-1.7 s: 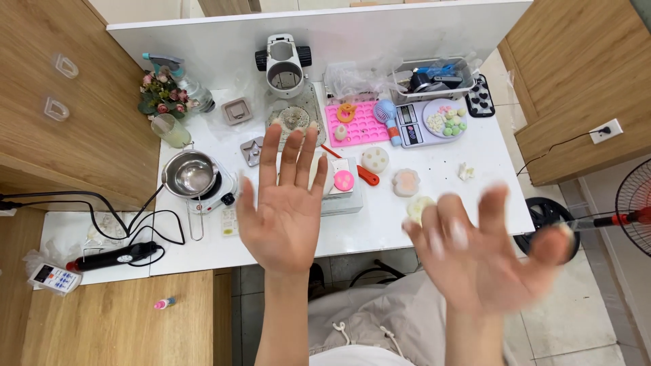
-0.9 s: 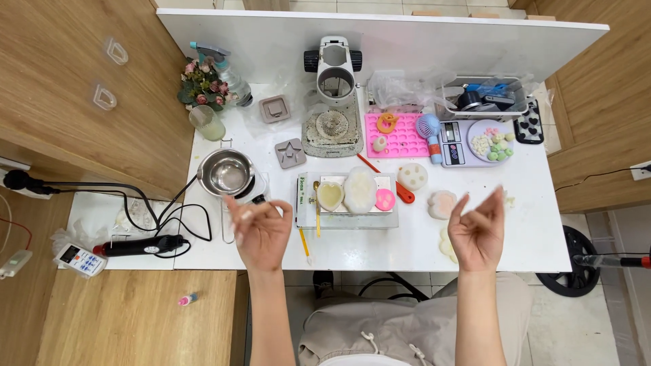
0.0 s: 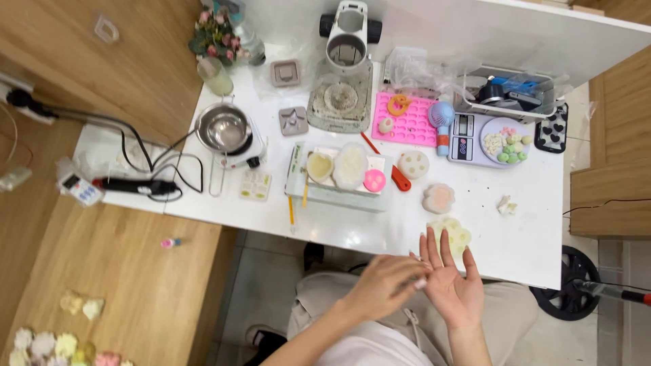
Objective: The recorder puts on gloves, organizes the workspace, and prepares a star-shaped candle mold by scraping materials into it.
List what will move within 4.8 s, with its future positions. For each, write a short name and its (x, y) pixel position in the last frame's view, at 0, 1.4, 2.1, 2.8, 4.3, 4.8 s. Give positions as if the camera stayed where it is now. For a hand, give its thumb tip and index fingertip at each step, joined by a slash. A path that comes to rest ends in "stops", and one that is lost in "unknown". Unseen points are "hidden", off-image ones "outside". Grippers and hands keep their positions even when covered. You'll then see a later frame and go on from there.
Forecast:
left hand: (419, 287)/(425, 272) (288, 219)/(294, 233) (281, 138)/(282, 140) (262, 91)/(238, 96) (283, 30)/(273, 35) (411, 232)/(401, 235)
right hand: (465, 251)/(442, 229) (432, 238)/(421, 228) (437, 248)/(428, 249) (465, 308)/(460, 301) (448, 232)/(443, 222) (442, 237)/(441, 211)

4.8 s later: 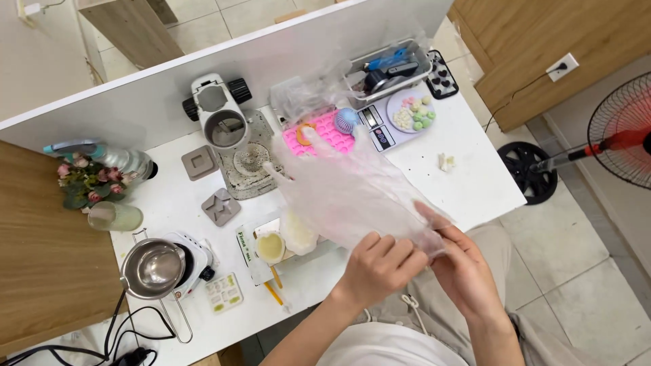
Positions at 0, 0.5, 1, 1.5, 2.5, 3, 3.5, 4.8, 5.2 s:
left hand: (410, 252)/(404, 264) (428, 273)/(423, 276) (454, 259)/(435, 243) (445, 259)/(456, 250) (490, 321)/(500, 314) (412, 264)/(410, 259) (396, 304)/(385, 303) (454, 273)/(450, 245) (426, 230)/(409, 197)
right hand: (437, 236)/(420, 210) (440, 241)/(425, 239) (481, 245)/(467, 242) (480, 251)/(471, 223) (597, 234)/(552, 180) (514, 241)/(499, 240) (405, 329)/(410, 293) (471, 287)/(480, 284) (441, 267)/(448, 265)

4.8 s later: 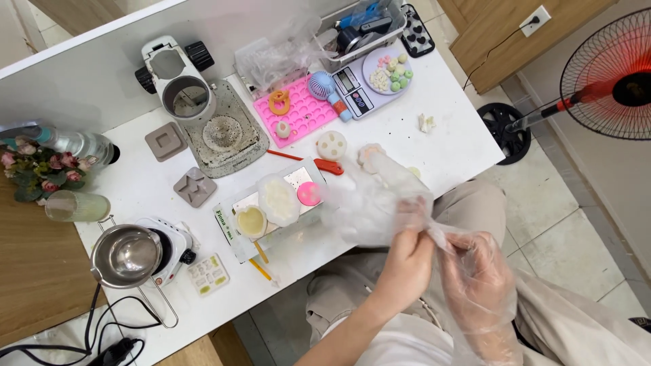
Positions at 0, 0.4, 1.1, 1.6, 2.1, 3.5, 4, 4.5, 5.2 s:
black handheld tool with round head: (361, 34) (361, 34) (361, 34) (361, 34) (361, 34) (396, 158) (401, 135) stops
left hand: (427, 232)/(424, 205) (399, 190)/(382, 157) (317, 131)/(309, 128) (299, 107)/(309, 100) (288, 58)/(295, 49) (343, 108)/(348, 108) (355, 106)/(360, 110) (390, 84)/(385, 87) (351, 68)/(343, 57)
right hand: (442, 242)/(451, 239) (413, 225)/(419, 222) (345, 175)/(348, 163) (367, 147)/(368, 128) (388, 109)/(375, 96) (407, 170)/(410, 162) (377, 57)/(367, 37) (376, 52)/(380, 50) (362, 62)/(349, 41)

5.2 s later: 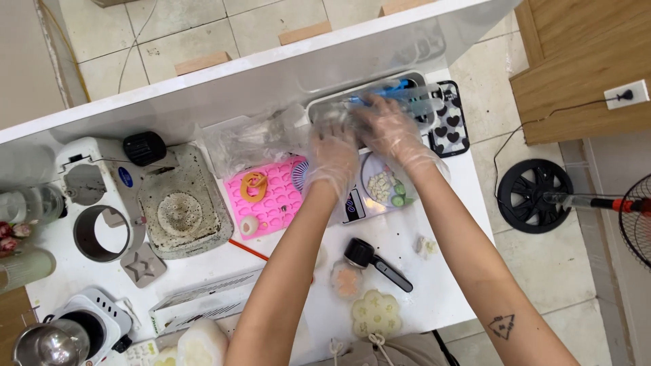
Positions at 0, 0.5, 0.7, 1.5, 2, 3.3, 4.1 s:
clear plastic bag: (392, 107) (395, 107) (388, 112) (382, 107) (394, 110) (391, 107) (374, 119)
crumpled clear plastic wrap: (252, 140) (252, 140) (252, 140) (324, 120) (343, 115) (335, 121) (349, 123)
left hand: (349, 144)/(344, 124) (239, 149)/(212, 149) (231, 162)/(218, 167) (289, 150)/(287, 153) (362, 124)/(359, 99) (360, 142)/(363, 121) (368, 153)/(351, 114)
right hand: (365, 139)/(355, 108) (363, 130)/(367, 95) (332, 122)/(340, 96) (416, 96)/(422, 90) (429, 96)/(436, 90) (403, 126)/(407, 117) (397, 134)/(386, 117)

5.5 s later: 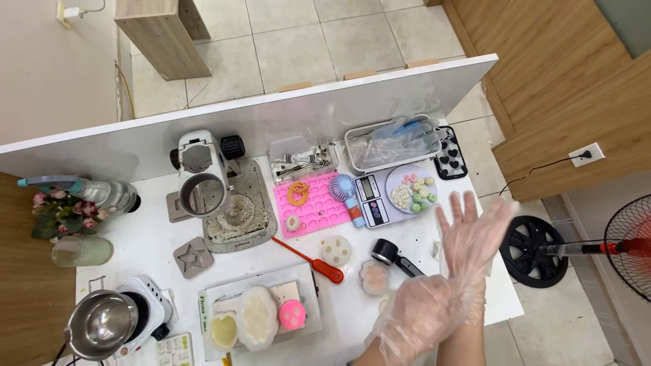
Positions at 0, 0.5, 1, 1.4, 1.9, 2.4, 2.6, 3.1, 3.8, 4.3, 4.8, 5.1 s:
black handheld tool with round head: (398, 259) (398, 259) (398, 259) (398, 259) (398, 259) (398, 259) (398, 259) (388, 264) (393, 251) (409, 224) (402, 243) (410, 217)
left hand: (459, 303)/(453, 297) (332, 242)/(332, 230) (226, 264)/(235, 241) (166, 318)/(186, 280) (160, 294)/(198, 246) (193, 279)/(226, 250) (201, 278)/(233, 247) (227, 286)/(244, 260) (194, 324)/(211, 291) (235, 308)/(245, 281) (377, 234)/(335, 205) (370, 248)/(312, 212)
right hand: (514, 210)/(496, 193) (392, 252)/(384, 249) (262, 363)/(277, 364) (266, 363)/outside (350, 301)/(352, 299) (414, 319)/(418, 293) (407, 315)/(409, 291) (389, 274)/(390, 258) (401, 262)/(401, 245) (408, 232)/(405, 220) (397, 263)/(377, 240) (404, 232)/(391, 211)

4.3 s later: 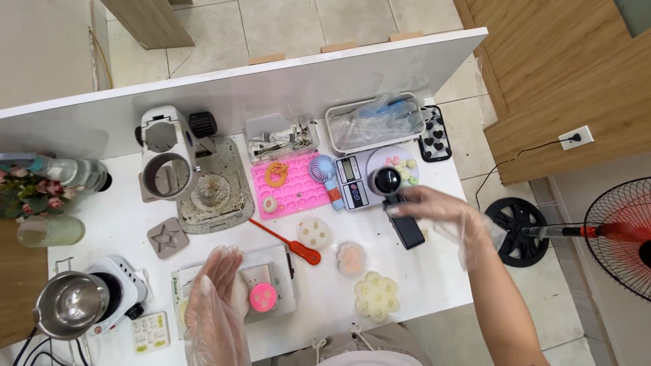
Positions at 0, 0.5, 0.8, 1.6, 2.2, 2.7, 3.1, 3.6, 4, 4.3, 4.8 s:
black handheld tool with round head: (396, 206) (382, 222) (394, 197) (371, 132) stops
blue and pink mini fan: (327, 178) (327, 178) (327, 178) (327, 178) (335, 175) (380, 108) (402, 80) (383, 106) (378, 112) (381, 111) (387, 116)
left hand: (204, 280)/(219, 253) (355, 213)/(314, 180) (346, 226)/(289, 185) (282, 271)/(249, 248) (293, 266)/(263, 239) (304, 264)/(275, 238) (312, 263)/(284, 239) (316, 263)/(288, 236) (305, 262)/(278, 237) (306, 263)/(280, 237) (311, 263)/(294, 239)
right hand: (395, 214)/(393, 203) (376, 244)/(359, 220) (388, 214)/(377, 191) (380, 139)/(371, 125) (338, 189)/(355, 159) (390, 122)/(390, 106) (395, 108)/(389, 101) (375, 98)/(371, 99) (387, 109)/(387, 102) (396, 117)/(391, 107) (403, 131)/(406, 119)

